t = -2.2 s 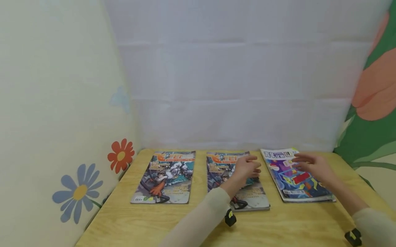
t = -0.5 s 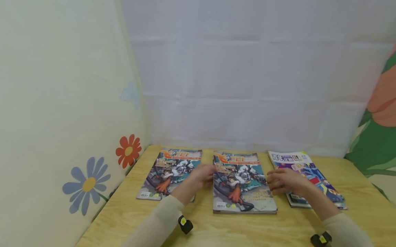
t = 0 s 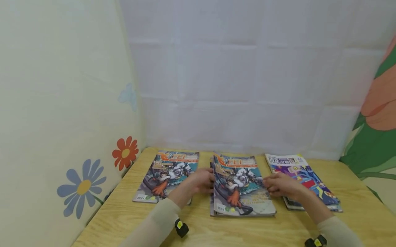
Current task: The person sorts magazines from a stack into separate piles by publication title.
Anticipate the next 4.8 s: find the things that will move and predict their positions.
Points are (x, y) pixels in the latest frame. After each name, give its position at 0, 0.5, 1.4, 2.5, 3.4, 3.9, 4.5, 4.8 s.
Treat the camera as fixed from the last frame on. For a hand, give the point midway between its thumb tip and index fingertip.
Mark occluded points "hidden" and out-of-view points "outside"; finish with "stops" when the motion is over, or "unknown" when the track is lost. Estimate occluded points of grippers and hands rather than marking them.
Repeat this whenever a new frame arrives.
comic magazine with orange title: (241, 184) (243, 185) (241, 180) (233, 167) (191, 169) (169, 171) stops
left hand: (204, 175) (204, 176) (201, 176) (193, 165) (156, 162) (137, 164) stops
right hand: (249, 180) (251, 176) (252, 172) (246, 168) (205, 167) (183, 171) (178, 174) (180, 175)

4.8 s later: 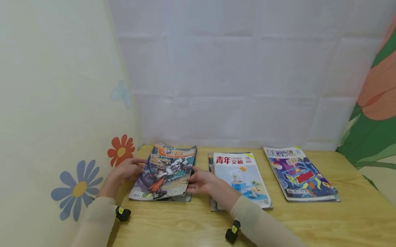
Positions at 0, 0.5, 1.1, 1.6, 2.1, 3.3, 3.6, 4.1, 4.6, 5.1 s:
left hand: (134, 165) (132, 160) (147, 147) (169, 154) (187, 163) (202, 171) (203, 171) (203, 170) (209, 176) (209, 180)
right hand: (179, 172) (181, 172) (199, 165) (223, 163) (239, 168) (247, 178) (246, 177) (246, 176) (248, 178) (249, 178)

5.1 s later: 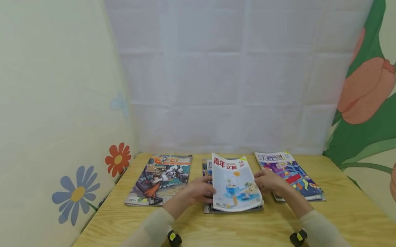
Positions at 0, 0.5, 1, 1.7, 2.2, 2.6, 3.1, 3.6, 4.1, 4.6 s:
white magazine with red title and beach cover: (235, 182) (235, 179) (232, 177) (239, 171) (256, 166) (273, 167) (287, 169) (286, 172) stops
left hand: (203, 184) (200, 181) (197, 179) (205, 175) (225, 170) (241, 168) (255, 172) (256, 175) (252, 174) (232, 160)
right hand: (241, 181) (240, 176) (238, 175) (245, 172) (263, 168) (280, 167) (294, 168) unknown

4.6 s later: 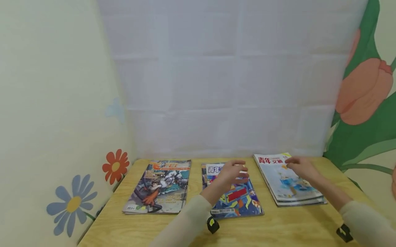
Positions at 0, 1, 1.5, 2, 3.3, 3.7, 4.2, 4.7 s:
purple illustrated magazine: (231, 189) (231, 189) (232, 188) (232, 188) (238, 180) (234, 169) (235, 167) (238, 167)
left hand: (232, 164) (195, 170) (195, 174) (194, 178) (206, 170) (202, 165) (200, 166) (204, 168)
right hand: (272, 163) (235, 170) (237, 180) (238, 179) (239, 177) (242, 166) (244, 163) (247, 167)

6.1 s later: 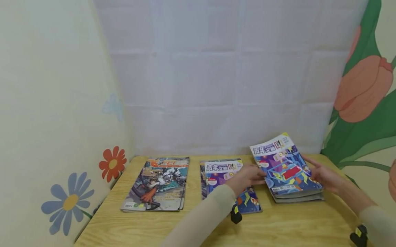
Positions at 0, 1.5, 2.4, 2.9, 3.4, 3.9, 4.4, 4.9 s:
purple illustrated magazine: (284, 165) (284, 172) (293, 177) stops
left hand: (250, 170) (252, 172) (230, 161) (212, 167) (199, 171) (195, 174) (194, 173) (200, 180)
right hand: (288, 163) (295, 171) (268, 162) (243, 162) (238, 167) (237, 178) stops

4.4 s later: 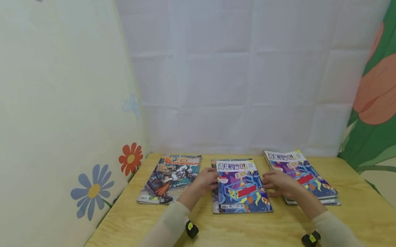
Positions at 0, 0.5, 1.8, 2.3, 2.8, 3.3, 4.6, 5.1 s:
purple illustrated magazine: (242, 185) (245, 187) (244, 170) (244, 167) (249, 161) (267, 159) (298, 171) (298, 173)
left hand: (205, 171) (211, 178) (209, 162) (206, 162) (214, 158) (230, 156) (261, 164) (262, 166)
right hand: (249, 177) (248, 179) (250, 164) (252, 165) (256, 161) (274, 160) (303, 165) (307, 166)

